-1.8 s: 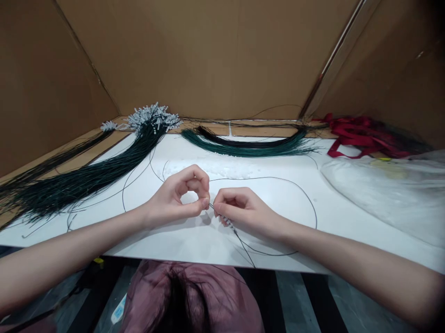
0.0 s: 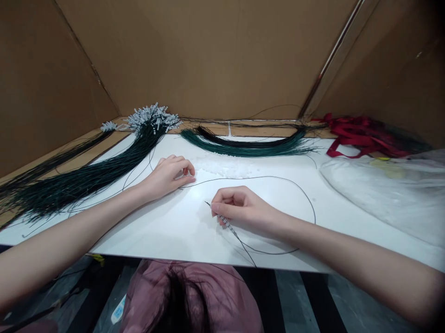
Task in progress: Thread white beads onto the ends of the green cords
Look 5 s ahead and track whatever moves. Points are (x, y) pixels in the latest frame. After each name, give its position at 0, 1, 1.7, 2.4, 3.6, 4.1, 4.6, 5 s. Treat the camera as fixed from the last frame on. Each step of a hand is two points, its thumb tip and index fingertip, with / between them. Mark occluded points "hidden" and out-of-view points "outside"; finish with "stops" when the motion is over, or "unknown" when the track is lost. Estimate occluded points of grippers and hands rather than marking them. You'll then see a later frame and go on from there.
small white bead: hidden hidden (187, 182) (205, 201) (206, 202) (207, 203) (207, 206) (208, 207)
left hand: (196, 179)/(192, 177) (183, 183)/(180, 183) (188, 184)/(184, 184) (207, 204)/(203, 193) (207, 206)/(205, 192) (208, 207)/(205, 194) (209, 208)/(207, 199) (210, 209)/(208, 201)
right hand: (208, 206)/(216, 216) (210, 207)/(213, 216) (211, 207)/(214, 216) (212, 211)/(213, 215) (213, 215)/(216, 216) (214, 215)/(216, 215) (217, 217)/(218, 219) (218, 218)/(218, 220)

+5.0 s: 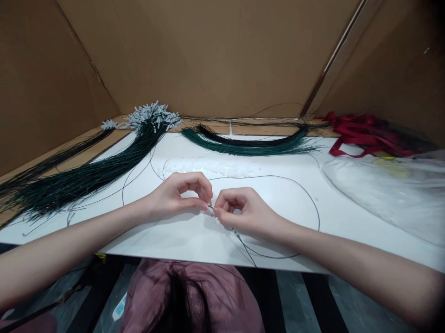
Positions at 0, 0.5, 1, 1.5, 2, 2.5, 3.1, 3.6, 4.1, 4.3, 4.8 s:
left hand: (211, 208)/(208, 200) (212, 208)/(209, 200) (212, 208)/(210, 199) (211, 209)/(210, 199) (210, 209)/(210, 198) (211, 209)/(212, 202) (214, 210)/(213, 202) (213, 211)/(213, 201) (213, 210)/(213, 201) (212, 209)/(213, 200) (213, 209)/(215, 193)
right hand: (219, 218)/(219, 219) (220, 219)/(220, 220) (221, 219)/(220, 220) (221, 219)/(220, 221) (221, 218)/(220, 220) (222, 219)/(220, 221) (221, 219)/(219, 221) (221, 219)/(220, 222) (219, 218)/(219, 220) (217, 216)/(218, 215) (216, 209)/(217, 200)

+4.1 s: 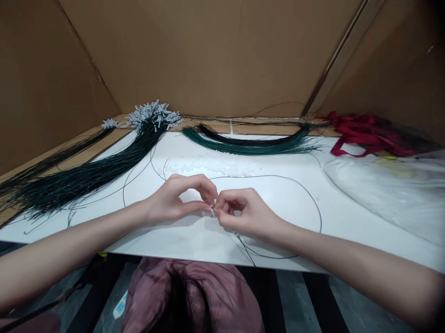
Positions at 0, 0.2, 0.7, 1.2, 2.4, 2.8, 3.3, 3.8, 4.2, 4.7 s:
left hand: (213, 210)/(213, 201) (213, 209)/(213, 200) (213, 209)/(215, 193) (211, 208)/(216, 188) (210, 206)/(209, 198) (212, 209)/(211, 201) (209, 202)/(204, 191) (210, 202)/(205, 190) (207, 191)/(209, 179) (186, 171)/(183, 168)
right hand: (219, 218)/(219, 220) (217, 216)/(218, 215) (216, 209)/(217, 200) (214, 206)/(217, 199) (216, 213)/(218, 214) (218, 217)/(222, 219) (221, 215)/(223, 217) (216, 208)/(220, 217) stops

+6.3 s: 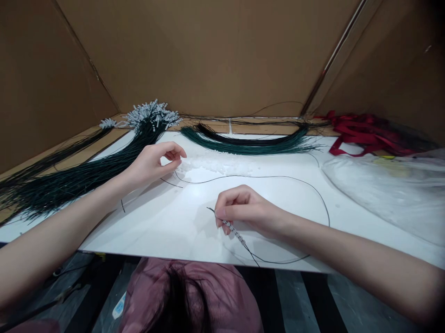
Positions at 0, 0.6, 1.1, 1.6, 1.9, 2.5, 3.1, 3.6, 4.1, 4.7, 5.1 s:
small white bead: hidden (192, 173) (204, 201) (204, 204) (206, 209) (206, 210) (208, 210) (209, 211) (209, 211) hidden hidden
left hand: (181, 163)/(183, 161) (192, 176)/(191, 172) (204, 200)/(205, 195) (207, 209)/(210, 195) (208, 213)/(213, 196) (206, 214)/(213, 192) (209, 214)/(216, 196) (209, 213)/(217, 197) (209, 215)/(217, 197) (208, 206)/(216, 191) (205, 206)/(215, 195)
right hand: (214, 215)/(221, 223) (213, 214)/(220, 224) (211, 210)/(217, 214) (211, 214)/(218, 218) (214, 216)/(219, 219) (216, 220)/(218, 221) (218, 221)/(218, 223) (218, 222)/(217, 223) (216, 221)/(217, 222) (212, 216)/(215, 220) (210, 215)/(213, 219)

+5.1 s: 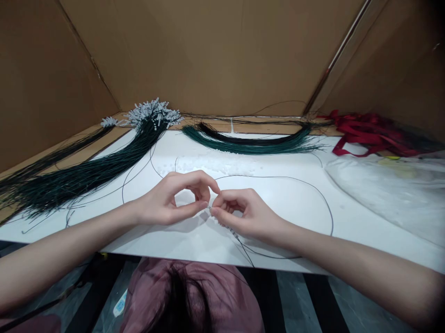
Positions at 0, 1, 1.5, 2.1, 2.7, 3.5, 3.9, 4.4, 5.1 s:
small white bead: hidden hidden hidden hidden (181, 192) (209, 212) (208, 210) (210, 213) (208, 207)
left hand: (207, 206)/(217, 195) (204, 208)/(216, 203) (205, 206)/(215, 194) (181, 198)/(178, 191) (180, 193)/(175, 192) (210, 210)/(209, 201) (210, 210)/(208, 197) (210, 212)/(208, 206) (209, 206)/(206, 201)

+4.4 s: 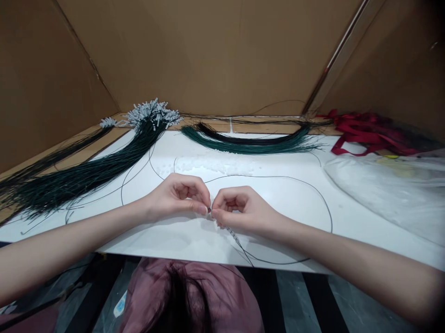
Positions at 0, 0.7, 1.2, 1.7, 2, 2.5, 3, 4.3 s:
left hand: (209, 212)/(206, 206) (208, 206)/(205, 201) (206, 209)/(209, 192) (207, 210)/(210, 195) (207, 212)/(212, 199) stops

